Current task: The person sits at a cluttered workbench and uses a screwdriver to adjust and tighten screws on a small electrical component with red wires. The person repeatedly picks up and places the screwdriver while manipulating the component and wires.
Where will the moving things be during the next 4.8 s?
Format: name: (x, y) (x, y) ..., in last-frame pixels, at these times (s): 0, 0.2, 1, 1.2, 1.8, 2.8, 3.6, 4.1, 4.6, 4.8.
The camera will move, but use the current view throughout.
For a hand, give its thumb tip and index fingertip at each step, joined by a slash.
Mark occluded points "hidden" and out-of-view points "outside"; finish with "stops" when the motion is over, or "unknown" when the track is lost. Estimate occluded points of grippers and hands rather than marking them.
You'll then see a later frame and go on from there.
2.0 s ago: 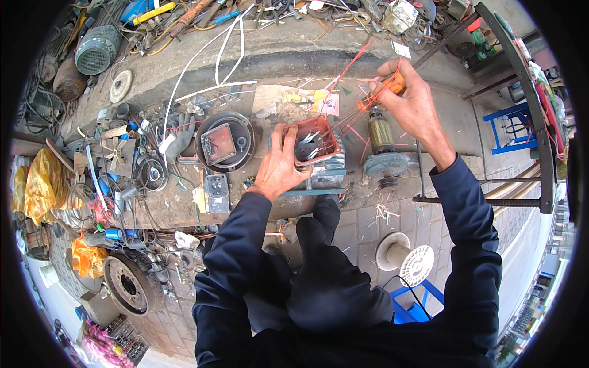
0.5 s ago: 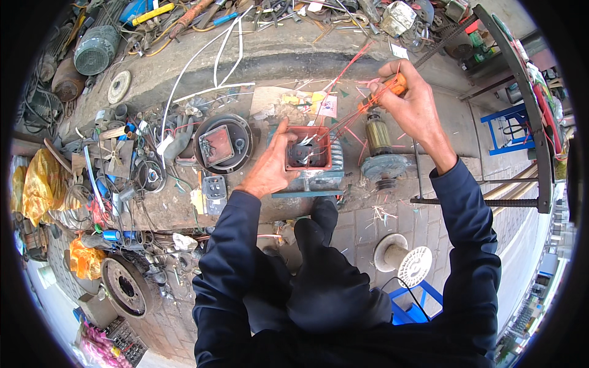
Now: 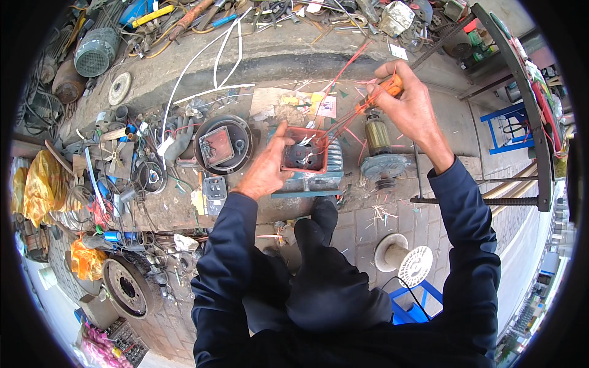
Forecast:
orange-handled screwdriver: (374, 98) (373, 99) (375, 98) (373, 99) (371, 98) (368, 96) (359, 96) (323, 95) (330, 95) (335, 91)
left hand: (291, 174)/(292, 141) (295, 175)/(293, 136) (290, 167)/(298, 168) stops
right hand: (370, 87)/(380, 78) (368, 87)/(380, 75) (371, 87)/(382, 75) (371, 88)/(382, 77) (370, 89)/(379, 76) (366, 89)/(375, 75) (352, 93)/(359, 79) (322, 99)/(321, 82) (327, 100)/(336, 77) (319, 99)/(329, 73)

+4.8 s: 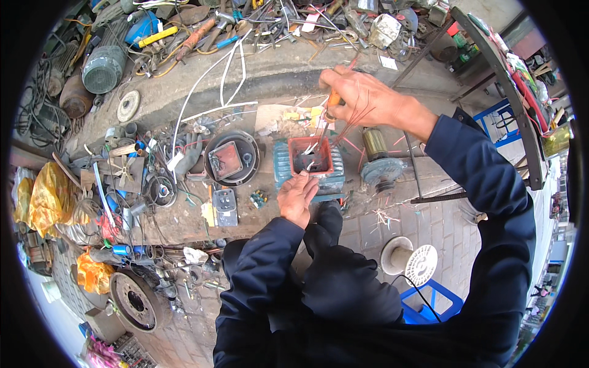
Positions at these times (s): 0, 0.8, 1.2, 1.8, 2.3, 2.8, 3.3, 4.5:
right hand: (319, 110)/(326, 87) (324, 106)/(336, 83) (329, 111)/(331, 87) (320, 108)/(328, 85) (332, 107)/(340, 88) (326, 106)/(338, 82) (337, 105)/(344, 86) (329, 105)/(333, 81)

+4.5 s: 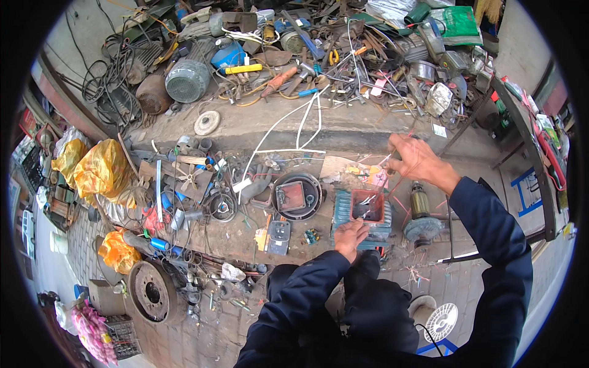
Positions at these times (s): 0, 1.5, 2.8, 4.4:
orange-handled screwdriver: (394, 160) (474, 146) (390, 221) (403, 215)
left hand: (360, 219)/(362, 221) (261, 247)/(265, 247) (312, 250)/(296, 235) (276, 195)/(274, 194)
right hand: (389, 166)/(395, 146) (483, 140)/(488, 132) (427, 212)/(418, 206) (442, 208)/(430, 202)

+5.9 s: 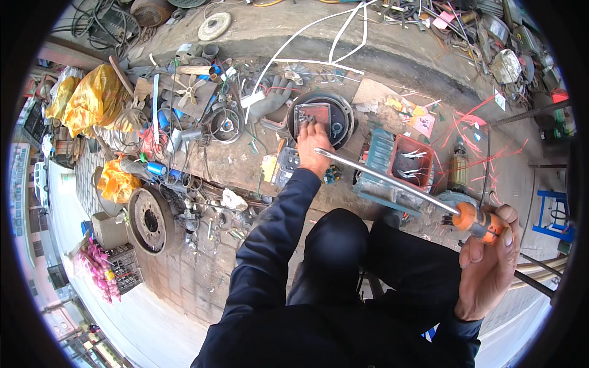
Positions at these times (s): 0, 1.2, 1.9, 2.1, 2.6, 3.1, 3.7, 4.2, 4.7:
orange-handled screwdriver: (462, 216) (466, 215) (468, 214) (467, 214) (468, 216) (467, 218) (466, 219) (468, 207) (471, 238)
left hand: (324, 141)/(318, 127) (303, 130)/(300, 120) (299, 110)/(298, 108) (297, 109)/(296, 107) (300, 117)/(301, 112) (302, 132)/(306, 126) (303, 121)/(304, 117) (299, 123)/(297, 121) (327, 184)/(334, 176)
right hand: (514, 229)/(497, 207) (515, 230)/(501, 206) (517, 228)/(501, 206) (518, 227)/(501, 206) (516, 228)/(501, 208) (514, 229)/(502, 207) (516, 230)/(500, 208) (518, 224)/(501, 205) (522, 238)/(519, 218)

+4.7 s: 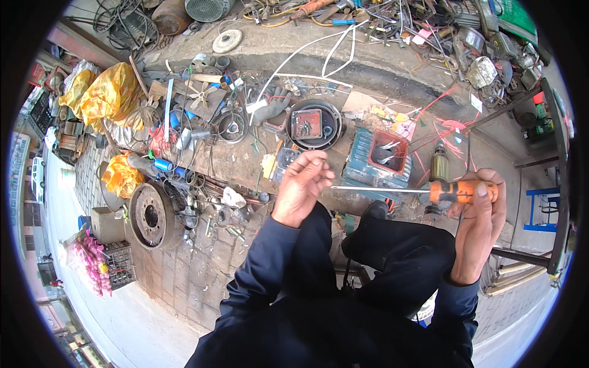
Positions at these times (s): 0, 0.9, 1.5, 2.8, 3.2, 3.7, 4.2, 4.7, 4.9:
orange-handled screwdriver: (436, 191) (426, 171) (424, 169) (420, 167) (430, 169) (451, 183) (437, 156) (422, 150) (420, 149)
left hand: (316, 161)/(322, 156) (345, 161)/(353, 164) (344, 160)/(352, 159) (344, 157)/(350, 155) (349, 154)/(363, 157) (379, 166)/(388, 149) (397, 154)/(395, 150) (369, 147)/(377, 131) (366, 148)/(370, 131)
right hand: (483, 182)/(479, 171) (465, 161)/(463, 155) (459, 159)/(460, 154) (440, 172)/(455, 154) (450, 175)/(465, 158) (469, 190)/(483, 174) (452, 167)/(466, 148) (435, 159)/(444, 139) (432, 157)/(441, 137)

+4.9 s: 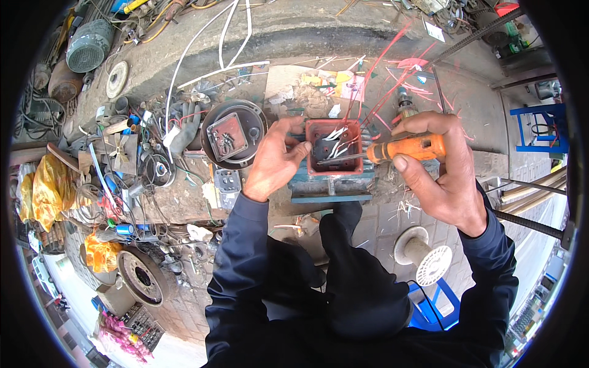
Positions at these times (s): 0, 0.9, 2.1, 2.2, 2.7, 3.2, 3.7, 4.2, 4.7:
orange-handled screwdriver: (377, 153) (363, 153) (348, 154) (349, 159) (360, 143) (345, 149) (348, 148) (350, 135) (345, 133)
left hand: (304, 146)/(303, 121) (307, 147)/(309, 128) (210, 135)/(210, 134) (199, 137)/(200, 138) (207, 140)/(208, 137) (220, 141)/(221, 136) (219, 142)/(221, 141) (214, 134)/(212, 133) (288, 138)/(289, 131)
right hand: (401, 160)/(412, 125) (383, 165)/(379, 132) (350, 142)/(367, 110) (339, 152)/(356, 114) (361, 134)/(373, 102) (361, 144)/(366, 100) (342, 145)/(362, 109) (342, 140)/(364, 111) (332, 147)/(356, 112)

